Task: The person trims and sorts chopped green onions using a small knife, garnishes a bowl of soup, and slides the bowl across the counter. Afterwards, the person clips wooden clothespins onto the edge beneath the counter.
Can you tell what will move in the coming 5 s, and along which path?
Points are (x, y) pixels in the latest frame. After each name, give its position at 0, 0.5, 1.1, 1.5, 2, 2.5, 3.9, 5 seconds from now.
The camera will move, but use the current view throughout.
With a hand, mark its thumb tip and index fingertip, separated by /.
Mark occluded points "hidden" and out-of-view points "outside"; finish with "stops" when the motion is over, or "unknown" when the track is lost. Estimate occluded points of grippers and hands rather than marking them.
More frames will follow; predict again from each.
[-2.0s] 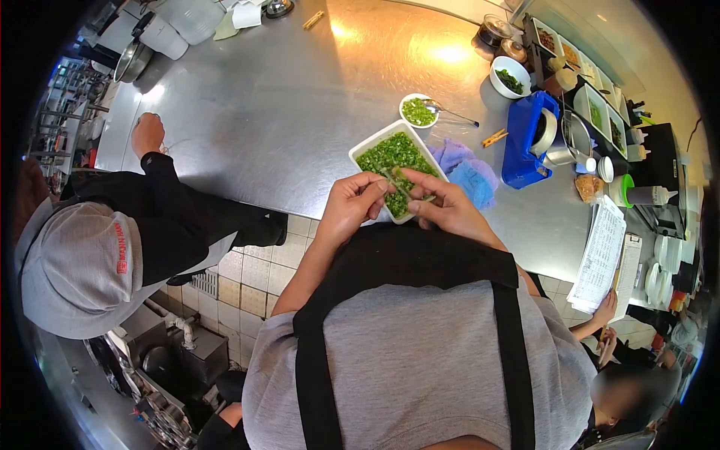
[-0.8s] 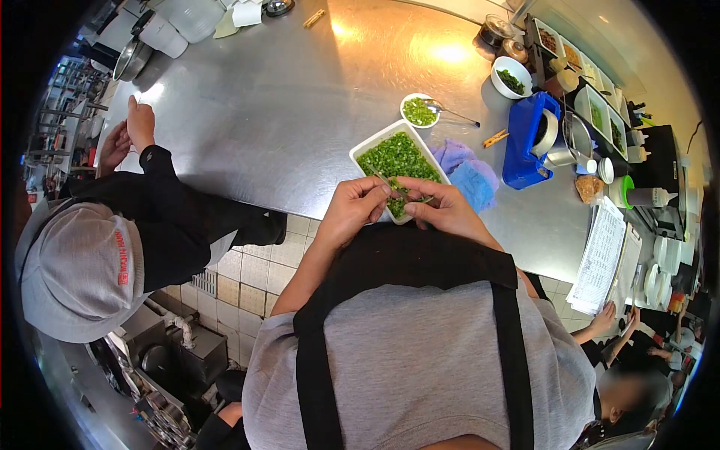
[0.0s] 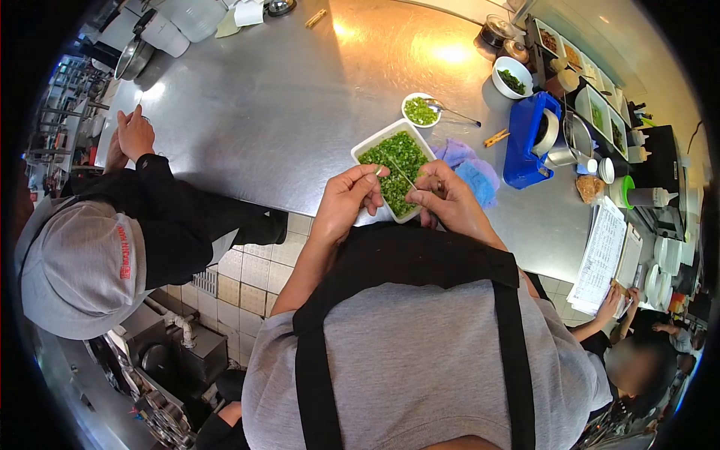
small green-handled knife: (408, 180) (401, 187) (413, 163) (402, 186) (403, 187) (407, 172) stops
small green onion piece: (379, 170) (386, 173) (393, 177) (396, 181) (397, 183) (393, 178) (395, 182) hidden
left hand: (374, 175)/(386, 175) (386, 179)/(392, 190) (386, 178)/(395, 185) (388, 179)/(397, 187) (390, 181)/(397, 189) (388, 183)/(395, 189) (389, 179)/(395, 188) (379, 177)/(391, 177)
right hand: (415, 195)/(410, 176) (408, 204)/(396, 172) (419, 186)/(411, 157) (411, 202)/(398, 173) (412, 201)/(400, 171) (414, 194)/(406, 165) stops

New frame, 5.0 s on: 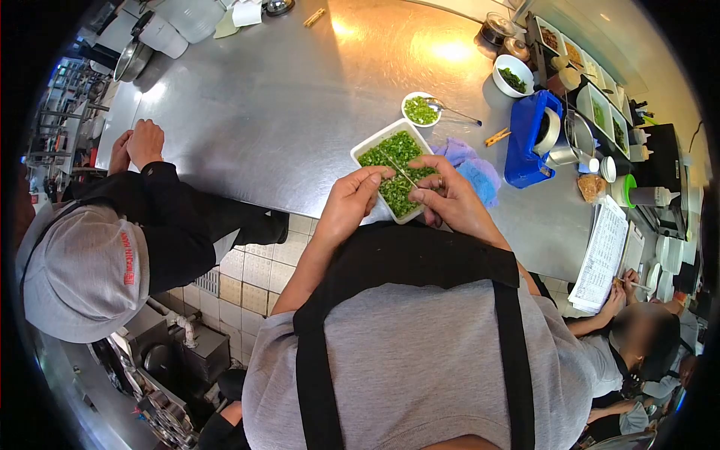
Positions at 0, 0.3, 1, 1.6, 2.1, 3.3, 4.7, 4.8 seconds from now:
left hand: (379, 178)/(391, 178) (382, 178)/(397, 178) (382, 184)/(390, 192) stops

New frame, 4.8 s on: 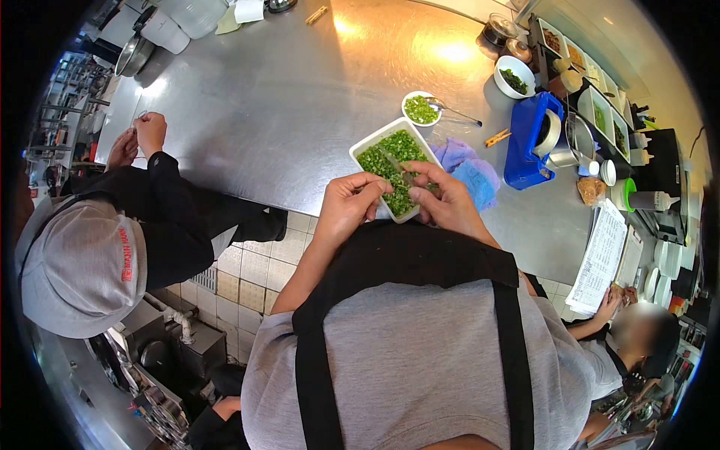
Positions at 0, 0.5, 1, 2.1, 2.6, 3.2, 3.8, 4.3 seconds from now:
small green-handled knife: (404, 174) (399, 181) (397, 177) hidden hidden (430, 162) (297, 127) (319, 116)
white rectangular tub of chopped green onions: (397, 166) (397, 166) (397, 166) (397, 166) (401, 162) (400, 172) (282, 131) (250, 115)
left hand: (382, 184)/(389, 192) (383, 185)/(390, 192) (383, 186)/(389, 192) (369, 184)/(377, 162) (416, 189)/(433, 181) (365, 150)/(383, 137) (240, 120)/(258, 106) (205, 99)/(207, 87)
right hand: (412, 194)/(406, 168) (408, 197)/(401, 172) (407, 200)/(401, 173) (418, 203)/(417, 162) (433, 193)/(434, 159) (449, 180)/(450, 171) (294, 142)/(305, 113) (324, 135)/(336, 108)

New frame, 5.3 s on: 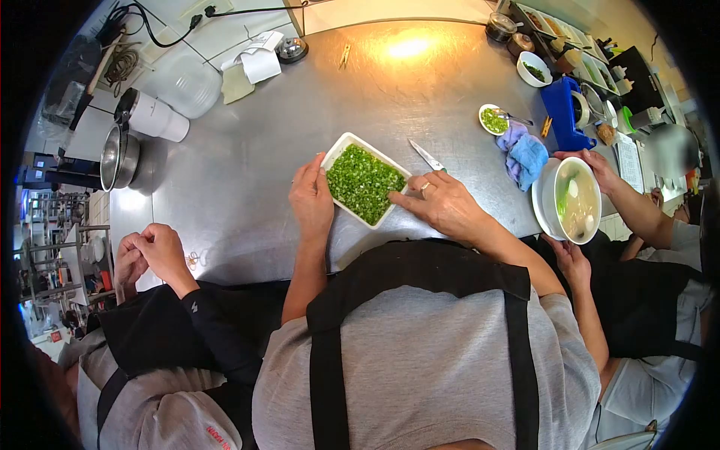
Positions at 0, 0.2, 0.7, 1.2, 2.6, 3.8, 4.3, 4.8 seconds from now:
small green-handled knife: (430, 160) (430, 160) (430, 160) (451, 179) (653, 117) hidden hidden hidden
left hand: (320, 170)/(321, 156) (323, 169)/(323, 156) (358, 179)/(357, 178) (406, 208)/(417, 194) (531, 210)/(526, 202) (507, 209)/(502, 206) (482, 212)/(478, 211) (379, 206)/(362, 202)
right hand: (419, 206)/(399, 196) (422, 199)/(409, 187) (412, 193)/(407, 182) (465, 199)/(463, 182) (657, 132)/(654, 121) (607, 40)/(607, 40) (613, 34)/(615, 36) (611, 4)/(609, 0)

